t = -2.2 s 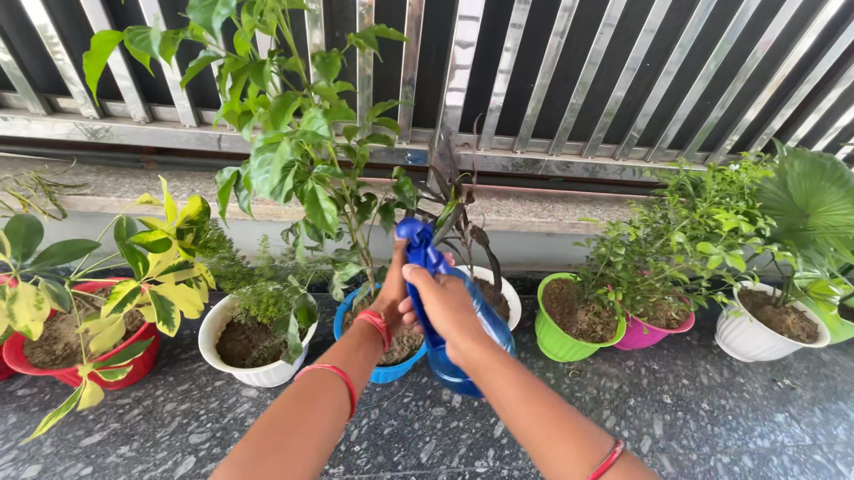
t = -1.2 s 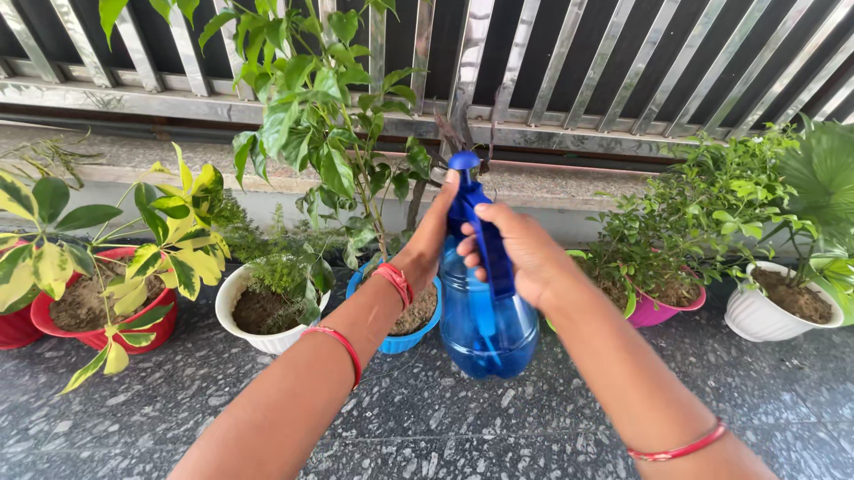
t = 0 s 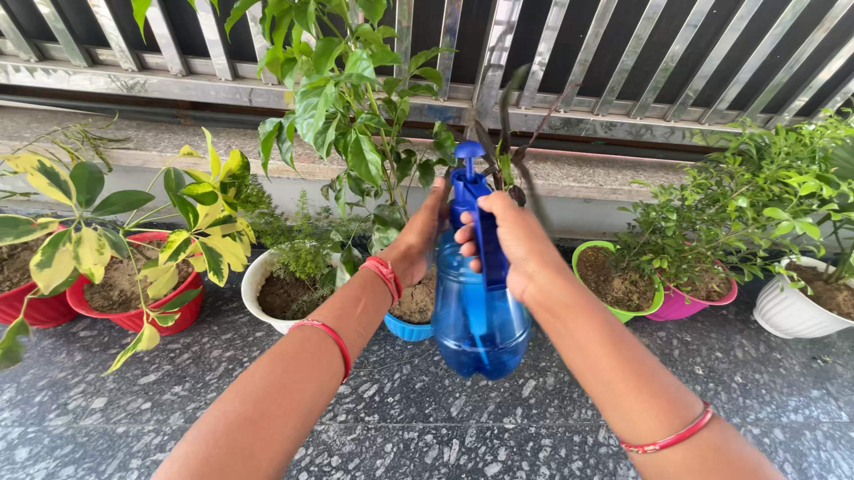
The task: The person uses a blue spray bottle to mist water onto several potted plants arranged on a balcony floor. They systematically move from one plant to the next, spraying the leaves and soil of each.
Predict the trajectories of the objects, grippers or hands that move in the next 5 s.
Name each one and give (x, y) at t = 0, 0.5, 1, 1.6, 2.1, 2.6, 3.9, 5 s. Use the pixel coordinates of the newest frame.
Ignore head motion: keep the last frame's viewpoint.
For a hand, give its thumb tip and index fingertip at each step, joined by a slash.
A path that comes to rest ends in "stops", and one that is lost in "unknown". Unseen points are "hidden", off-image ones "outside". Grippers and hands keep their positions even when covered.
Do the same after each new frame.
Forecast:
blue pump spray bottle: (478, 277) (540, 260) (573, 280) (581, 291) (545, 309) (562, 326) (547, 274) (549, 334)
left hand: (437, 182)/(468, 215) (521, 194)/(548, 222) (581, 197)/(575, 205) (590, 216)/(582, 214) (571, 241)/(561, 258) (561, 233)/(559, 261) (560, 201)/(545, 213) (545, 254)/(544, 270)
right hand: (482, 197)/(467, 218) (588, 190)/(562, 213) (627, 207)/(601, 233) (624, 215)/(607, 240) (578, 235)/(556, 278) (569, 235)/(561, 272) (570, 196)/(549, 236) (553, 265)/(552, 300)

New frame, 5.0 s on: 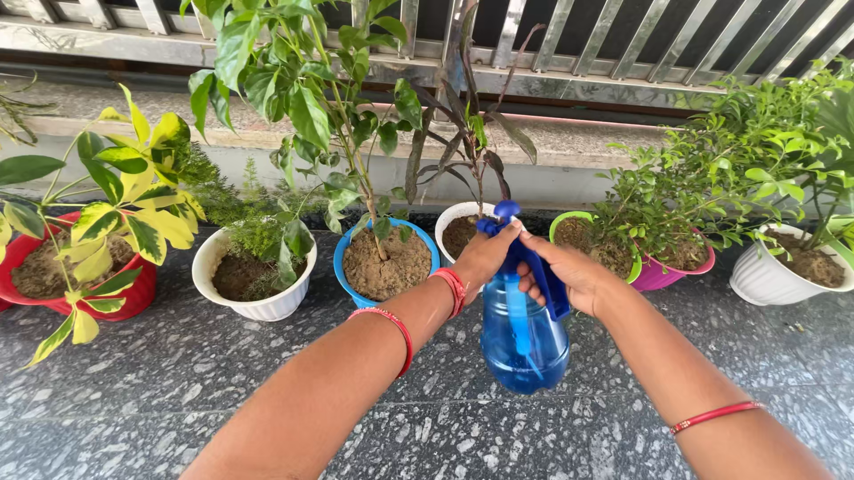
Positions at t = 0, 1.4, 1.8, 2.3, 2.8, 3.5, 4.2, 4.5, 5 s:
blue pump spray bottle: (523, 307) (529, 266) (528, 271) (534, 289) (533, 289) (533, 267) (546, 303) (569, 317) (568, 332)
left hand: (516, 223)/(516, 240) (540, 256)/(511, 204) (530, 251)/(514, 196) (522, 259)/(517, 214) (526, 262)/(514, 220) (539, 253)/(505, 202) (552, 298)/(517, 251) (563, 316)/(530, 268) (545, 329)/(535, 306)
right hand: (525, 234)/(525, 271) (546, 182)/(535, 222) (545, 186)/(533, 222) (530, 206)/(522, 238) (533, 206)/(524, 238) (556, 180)/(538, 223) (557, 211)/(548, 249) (546, 238)/(546, 263) (529, 257)/(535, 282)

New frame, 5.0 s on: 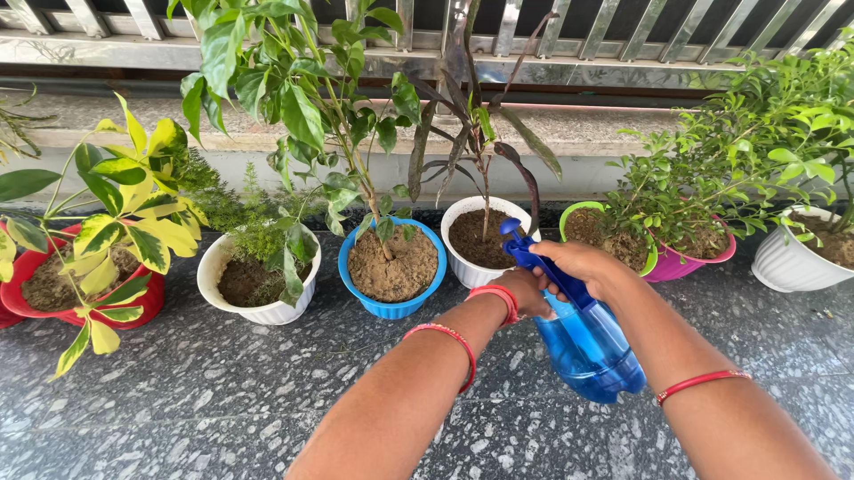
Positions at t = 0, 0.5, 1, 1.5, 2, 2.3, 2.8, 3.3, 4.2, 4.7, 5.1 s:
blue pump spray bottle: (575, 324) (521, 296) (504, 299) (539, 315) (573, 314) (581, 298) (561, 232) (505, 226) (553, 202) (579, 208) (573, 201)
left hand: (551, 322)/(540, 298) (486, 256)/(470, 233) (496, 256)/(451, 234) (523, 279)/(489, 250) (561, 270)/(517, 243) (558, 260)/(533, 240) (553, 153)/(570, 186) (496, 130)/(496, 144) (571, 150)/(540, 140) (587, 165)/(550, 155) (555, 148)/(547, 151)
right hand: (532, 247)/(539, 273) (498, 216)/(501, 243) (482, 213)/(488, 242) (508, 234)/(519, 263) (552, 220)/(560, 261) (567, 220)/(570, 253) (595, 152)/(579, 191) (534, 136)/(526, 175) (632, 100)/(599, 154) (637, 114)/(613, 155) (643, 102)/(616, 149)

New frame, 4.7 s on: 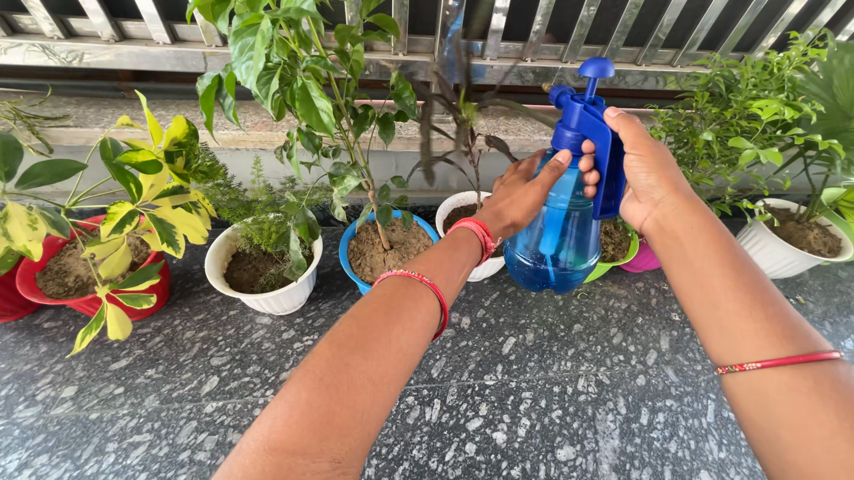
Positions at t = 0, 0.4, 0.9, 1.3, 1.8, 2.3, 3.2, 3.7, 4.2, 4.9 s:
blue pump spray bottle: (562, 196) (555, 188) (510, 191) (479, 202) (473, 222) (492, 224) (537, 223) (481, 224) (472, 218) (484, 234)
left hand: (567, 155)/(538, 149) (538, 140)/(535, 146) (478, 140)/(473, 163) (456, 135)/(477, 153) (454, 141)/(451, 171) (488, 123)/(489, 152) (535, 116)/(535, 151) (493, 134)/(474, 159) (472, 131)/(466, 151) (486, 149)/(476, 162)
right hand: (611, 109)/(591, 146) (612, 97)/(591, 140) (569, 100)/(549, 140) (526, 106)/(511, 153) (500, 136)/(493, 176) (511, 144)/(503, 180) (553, 151)/(542, 179) (489, 155)/(481, 186) (473, 149)/(466, 179) (488, 171)/(481, 201)

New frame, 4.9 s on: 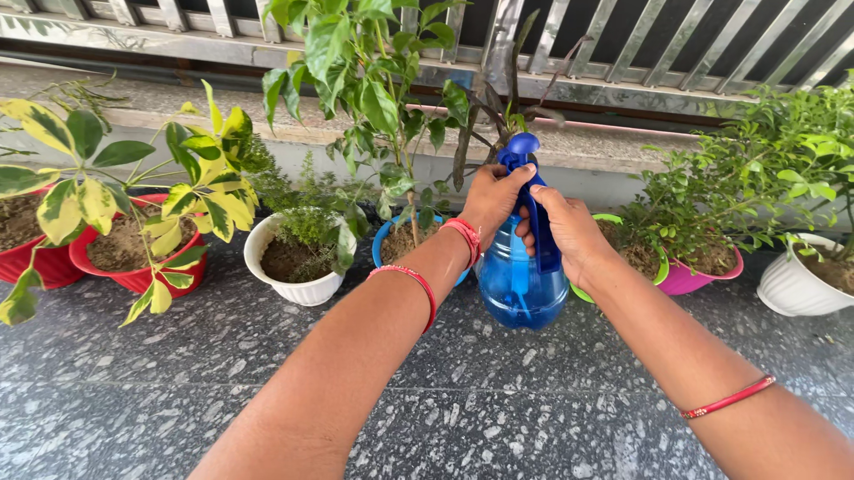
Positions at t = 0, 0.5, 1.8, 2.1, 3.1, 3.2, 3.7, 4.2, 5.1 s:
blue pump spray bottle: (523, 247) (541, 262) (536, 261) (536, 267) (565, 238) (570, 240) (570, 246) (566, 250) (575, 279)
left hand: (533, 164)/(519, 175) (566, 182)/(555, 208) (582, 186)/(554, 203) (573, 180)/(554, 206) (580, 168)/(566, 198) (587, 181)/(564, 205) (597, 198)/(560, 210) (590, 195)/(554, 206) (607, 190)/(600, 225)
right hand: (535, 185)/(524, 214) (553, 199)/(539, 226) (562, 194)/(544, 230) (562, 193)/(544, 230) (616, 151)/(593, 190) (617, 157)/(594, 192) (619, 164)/(598, 197) (606, 167)/(590, 202) (629, 191)/(595, 237)

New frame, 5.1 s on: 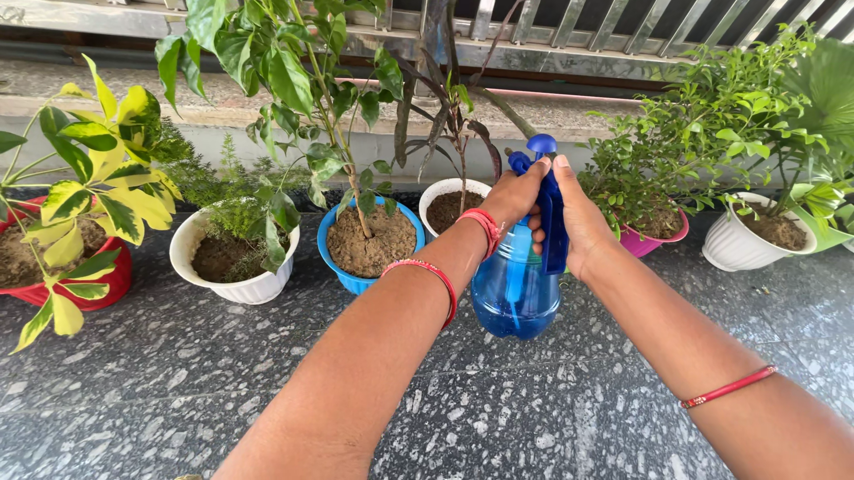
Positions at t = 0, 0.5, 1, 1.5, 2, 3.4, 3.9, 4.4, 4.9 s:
blue pump spray bottle: (520, 253) (487, 253) (460, 251) (470, 260) (517, 274) (538, 266) (526, 273) (517, 280) (507, 264)
left hand: (544, 158)/(542, 196) (492, 156)/(484, 187) (461, 156)/(454, 184) (468, 162)/(463, 194) (521, 179)/(512, 210) (501, 190)/(491, 209) (492, 194)/(483, 218) (485, 214)/(484, 231) (468, 177)/(456, 194)
right hand: (564, 158)/(536, 208) (506, 161)/(489, 209) (468, 163)/(456, 207) (470, 170)/(466, 220) (528, 187)/(518, 235) (510, 197)/(517, 236) (509, 203)/(514, 244) (495, 219)/(503, 253) (471, 194)/(480, 229)

